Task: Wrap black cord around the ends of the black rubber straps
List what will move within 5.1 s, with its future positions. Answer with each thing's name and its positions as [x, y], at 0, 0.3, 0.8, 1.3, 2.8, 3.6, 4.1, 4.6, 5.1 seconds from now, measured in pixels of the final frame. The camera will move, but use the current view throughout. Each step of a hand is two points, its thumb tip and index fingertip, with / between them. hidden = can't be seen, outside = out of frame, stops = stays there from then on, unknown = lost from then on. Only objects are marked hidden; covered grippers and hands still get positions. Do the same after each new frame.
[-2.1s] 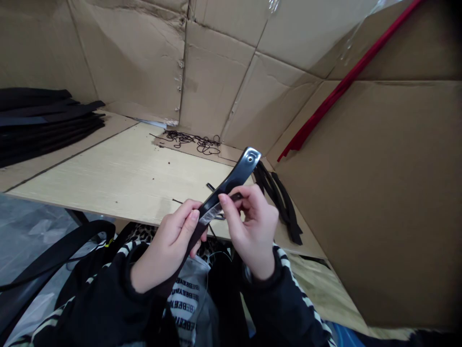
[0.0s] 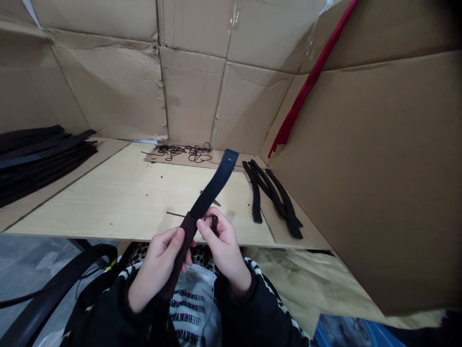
black rubber strap: [193, 218] [209, 219] [114, 160] [49, 173] hidden hidden hidden hidden hidden
black rubber strap: [256, 191] [256, 191] [256, 191] [256, 191] [207, 170] [204, 176] [185, 161] [145, 159] [126, 162]
thin flat metal tool: [214, 222] [236, 210] [233, 203] [229, 207] [239, 217] stops
black cord: [177, 214] [177, 214] [177, 214] [177, 214] [196, 221] [178, 231] [177, 226] [181, 230] [186, 231]
left hand: [186, 226]/[194, 240] [193, 266]/[200, 267] [94, 184]/[104, 189] [67, 182]/[42, 182] [192, 227]/[193, 213] [173, 222]/[172, 228] [167, 207]/[172, 204] [176, 198]/[176, 204] [186, 201]/[190, 198]
right hand: [199, 218]/[198, 220] [224, 205]/[223, 212] [233, 202]/[231, 194] [229, 206]/[228, 198] [229, 201]/[228, 195] [219, 199]/[220, 197] [206, 210]/[213, 204] [196, 217]/[192, 201] [189, 225]/[187, 203]

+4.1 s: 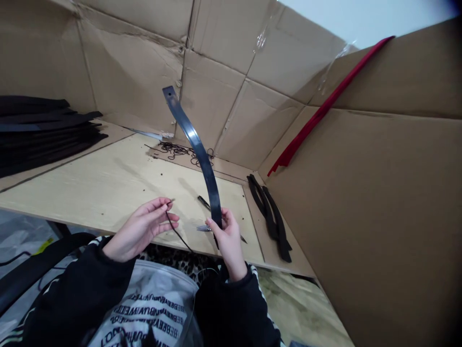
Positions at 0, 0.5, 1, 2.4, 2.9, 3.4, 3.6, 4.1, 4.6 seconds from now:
black rubber strap: [206, 169] [184, 167] [170, 172] [220, 189] [282, 200] [266, 208] [244, 210] [219, 208] [219, 207]
black cord: [174, 229] [175, 234] [180, 234] [222, 241] [277, 241] [283, 261] [273, 258] [243, 278] [238, 275]
left hand: [170, 208]/[174, 206] [184, 202]/[182, 208] [193, 206]/[195, 204] [199, 235]/[202, 216] unknown
right hand: [207, 218]/[214, 213] [199, 225]/[196, 207] [191, 231]/[191, 208] [209, 243]/[197, 239] [255, 239]/[249, 238] [243, 244]/[234, 240] [240, 240]/[231, 229] [213, 250]/[214, 270] [208, 249]/[218, 270]

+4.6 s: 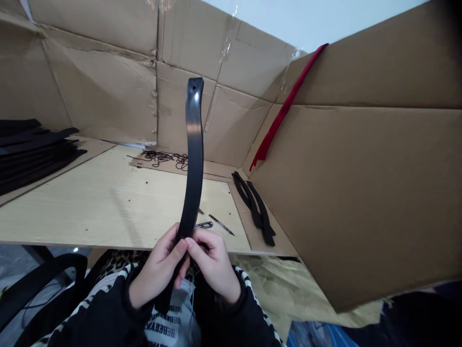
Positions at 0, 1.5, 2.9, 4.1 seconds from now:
black rubber strap: [192, 200] [175, 203] [154, 191] [131, 177]
black cord: [185, 238] [183, 242] [180, 233] [170, 209]
left hand: [188, 236]/[194, 233] [175, 229]/[176, 214] [175, 229]/[168, 202] [167, 209]/[162, 198]
right hand: [185, 237]/[197, 256] [189, 244]/[185, 245] [177, 228]/[177, 235] [173, 209]/[172, 209]

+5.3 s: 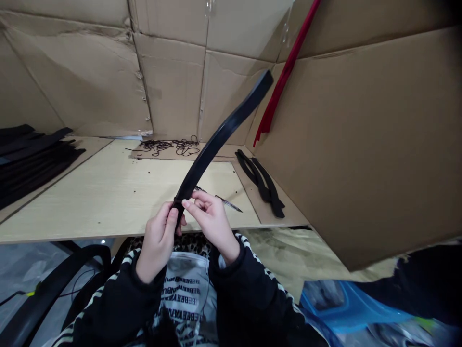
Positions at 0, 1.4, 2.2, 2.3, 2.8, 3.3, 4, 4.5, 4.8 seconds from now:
black rubber strap: [196, 173] [206, 188] [207, 176] [210, 176] [205, 189] [206, 189] [203, 189] [205, 191] [202, 187]
black cord: [178, 201] [189, 214] [193, 211] [191, 210] [194, 219] [196, 220] [192, 220] [188, 230] [184, 230]
left hand: [177, 209]/[183, 215] [180, 213]/[186, 244] [185, 214]/[197, 237] [183, 212]/[195, 233] [190, 222]/[183, 258] [190, 218]/[193, 255] [188, 219]/[192, 241] [177, 214]/[181, 253] [175, 209]/[175, 251]
right hand: [182, 201]/[183, 203] [192, 210]/[198, 210] [195, 210]/[203, 220] [196, 210]/[203, 219] [195, 217]/[187, 208] [198, 220]/[187, 208] [192, 221]/[190, 213] [196, 228]/[200, 229] [191, 228]/[184, 220]

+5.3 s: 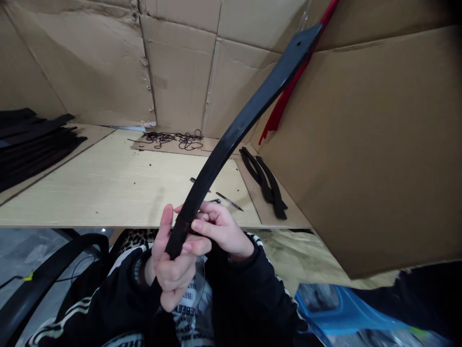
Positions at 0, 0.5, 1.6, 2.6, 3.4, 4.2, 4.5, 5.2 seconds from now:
black rubber strap: [206, 178] [211, 175] [221, 177] [208, 189] [206, 183] [161, 187] [115, 170] [159, 181]
black cord: [183, 225] [194, 210] [198, 216] [202, 212] [196, 212] [176, 231] [171, 228] [175, 228]
left hand: [164, 212]/[183, 249] [193, 215]/[197, 228] [190, 221]/[193, 251] [198, 220]/[203, 239] [195, 204]/[204, 207] [173, 212]/[180, 217] [147, 210]/[151, 213] [169, 226]/[169, 227]
right hand: [190, 223]/[175, 212] [198, 208]/[200, 209] [204, 215]/[197, 205] [204, 209]/[201, 204] [190, 215]/[189, 221] [179, 246]/[167, 224] [189, 231]/[184, 231] [185, 223]/[185, 219]

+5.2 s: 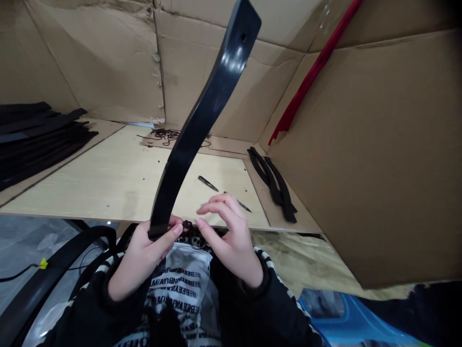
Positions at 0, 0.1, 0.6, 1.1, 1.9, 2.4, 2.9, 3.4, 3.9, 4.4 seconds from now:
black rubber strap: [172, 178] [171, 179] [177, 180] [189, 181] [181, 182] [179, 179] [190, 182] [142, 176] [134, 173] [134, 174]
black cord: [186, 227] [187, 229] [188, 227] [188, 227] [190, 227] [190, 228] [189, 227] [204, 213] [217, 228] [154, 214]
left hand: [181, 224]/[180, 225] [180, 223]/[179, 225] [184, 222]/[182, 220] [189, 224]/[186, 218] [189, 222]/[184, 221] [186, 225]/[183, 223] [189, 226]/[185, 225] [160, 208]/[154, 205] [152, 207]/[148, 204] [151, 209]/[148, 207]
right hand: [198, 222]/[198, 218] [195, 225]/[195, 224] [196, 222]/[194, 228] [194, 222]/[191, 227] [197, 233]/[201, 229] [198, 216]/[202, 225] [193, 225]/[192, 227] [274, 218]/[279, 222] unknown

